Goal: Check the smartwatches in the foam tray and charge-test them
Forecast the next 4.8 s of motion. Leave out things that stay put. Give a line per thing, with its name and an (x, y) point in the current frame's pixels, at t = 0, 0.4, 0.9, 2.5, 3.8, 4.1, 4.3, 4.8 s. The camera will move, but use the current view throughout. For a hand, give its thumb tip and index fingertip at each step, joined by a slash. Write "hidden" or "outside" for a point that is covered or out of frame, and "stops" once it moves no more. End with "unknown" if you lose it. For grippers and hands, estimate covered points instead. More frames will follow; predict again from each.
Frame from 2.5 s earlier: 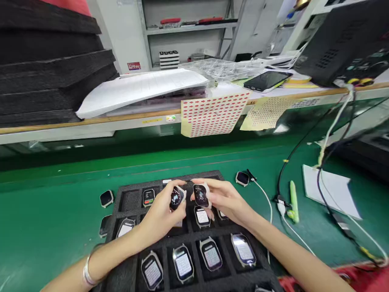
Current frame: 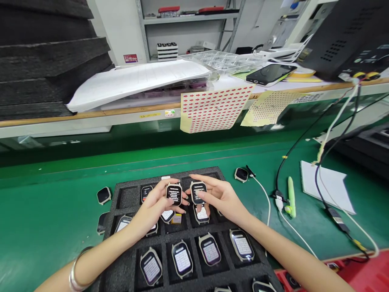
silver square smartwatch: (174, 194) (174, 195) (172, 194) hidden hidden (61, 230) (120, 202) (134, 191)
silver square smartwatch: (198, 192) (199, 192) (198, 192) hidden hidden (166, 184) (166, 185) (165, 189)
left hand: (175, 197)/(179, 180) (179, 194)/(182, 181) (178, 193)/(180, 181) (117, 258)/(153, 205) unknown
right hand: (197, 192)/(190, 173) (202, 186)/(191, 174) (202, 183)/(191, 174) unknown

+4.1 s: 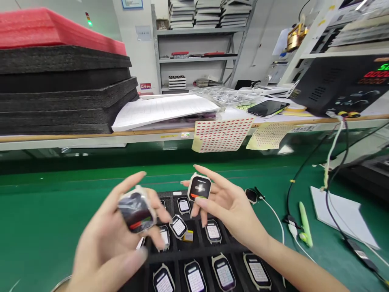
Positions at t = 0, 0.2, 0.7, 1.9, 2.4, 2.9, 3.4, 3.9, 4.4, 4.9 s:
silver square smartwatch: (137, 211) (160, 202) (165, 197) (162, 196) (154, 201) (140, 208) stops
silver square smartwatch: (199, 187) (197, 190) (194, 194) (192, 195) (207, 194) (219, 199) (220, 201) stops
silver square smartwatch: (159, 207) (159, 207) (159, 207) (159, 207) (159, 207) (159, 207) (159, 207) (158, 206) (161, 185) (160, 187)
silver square smartwatch: (184, 205) (184, 205) (184, 205) (184, 205) (184, 205) (184, 205) (181, 203) (182, 198) (189, 185) (189, 186)
left hand: (154, 227)/(146, 175) (175, 205)/(166, 173) (171, 195)/(171, 173) (174, 203)/(168, 172) (164, 212)/(155, 178) (143, 216)/(146, 199) (158, 213)/(157, 206) (157, 213)/(160, 202) (167, 197)/(167, 176) (170, 198)/(165, 170)
right hand: (199, 197)/(197, 163) (198, 199)/(193, 167) (194, 196)/(187, 171) (193, 206)/(186, 177) (206, 202)/(203, 184) (218, 202)/(212, 191) (184, 210)/(180, 200) (186, 208)/(179, 193) (186, 200)/(185, 175) (191, 193)/(187, 172)

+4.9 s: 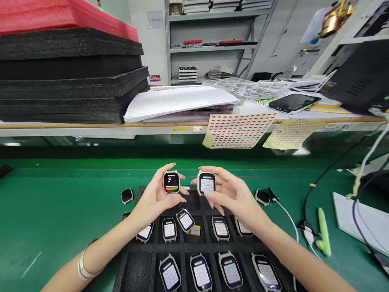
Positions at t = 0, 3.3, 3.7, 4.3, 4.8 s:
silver square smartwatch: (171, 182) hidden hidden (185, 206) (180, 203)
silver square smartwatch: (207, 183) hidden hidden (223, 206) hidden

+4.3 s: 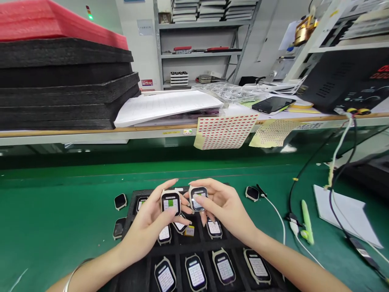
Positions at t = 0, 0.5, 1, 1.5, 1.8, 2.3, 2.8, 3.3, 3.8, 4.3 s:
silver square smartwatch: (171, 203) (164, 201) (162, 202) (161, 200) (160, 203) (161, 204) (162, 197) stops
silver square smartwatch: (198, 198) hidden hidden (185, 206) (188, 202) (202, 202) (200, 193) (200, 193) (200, 193) hidden
silver square smartwatch: (139, 235) (139, 235) (139, 235) (139, 235) (139, 235) (139, 235) (139, 235) (140, 221) (144, 207) (172, 202)
silver square smartwatch: (234, 221) (234, 221) (234, 221) (234, 221) (234, 221) (234, 221) (234, 221) (226, 205) (229, 186) (200, 181)
left hand: (177, 205)/(178, 179) (178, 208)/(173, 175) (172, 199)/(175, 181) (176, 205)/(169, 172) (174, 209)/(165, 174) (167, 211)/(169, 193) (128, 244)/(139, 224) (137, 225)/(143, 212) (141, 216)/(146, 196) (176, 204)/(181, 195)
right hand: (195, 196)/(190, 184) (196, 205)/(188, 178) (197, 203)/(187, 188) (193, 216)/(186, 182) (193, 211)/(185, 184) (207, 206)/(200, 189) (238, 225)/(228, 212) (228, 210)/(219, 195) (230, 197)/(226, 178) (200, 194)/(195, 167)

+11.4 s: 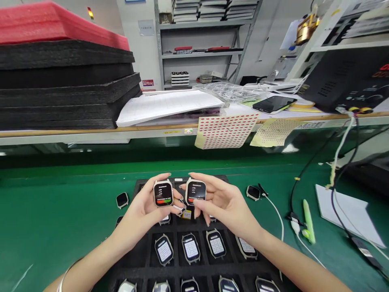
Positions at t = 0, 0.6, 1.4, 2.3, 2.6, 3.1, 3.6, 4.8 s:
silver square smartwatch: (163, 193) (163, 193) (164, 196) (162, 200) (142, 210) (142, 214) (139, 210) hidden
silver square smartwatch: (196, 191) (198, 199) (199, 203) (222, 209) (225, 211) (228, 211) hidden hidden
silver square smartwatch: (165, 219) (165, 219) (165, 219) (165, 219) (165, 219) (165, 219) (169, 221) (173, 182)
silver square smartwatch: (207, 212) (207, 212) (207, 212) (207, 212) (207, 212) (207, 212) (212, 215) (200, 178)
left hand: (177, 203)/(172, 173) (172, 194)/(174, 177) (174, 196)/(171, 173) (173, 210)/(166, 177) (147, 218)/(149, 198) (150, 221)/(152, 206) (168, 223)/(169, 208) (176, 196)/(177, 172)
right hand: (197, 202)/(190, 173) (198, 195)/(190, 183) (199, 219)/(193, 182) (222, 219)/(214, 190) (226, 217)/(219, 201) (222, 216)/(215, 206) (214, 224)/(211, 208) (196, 184)/(194, 168)

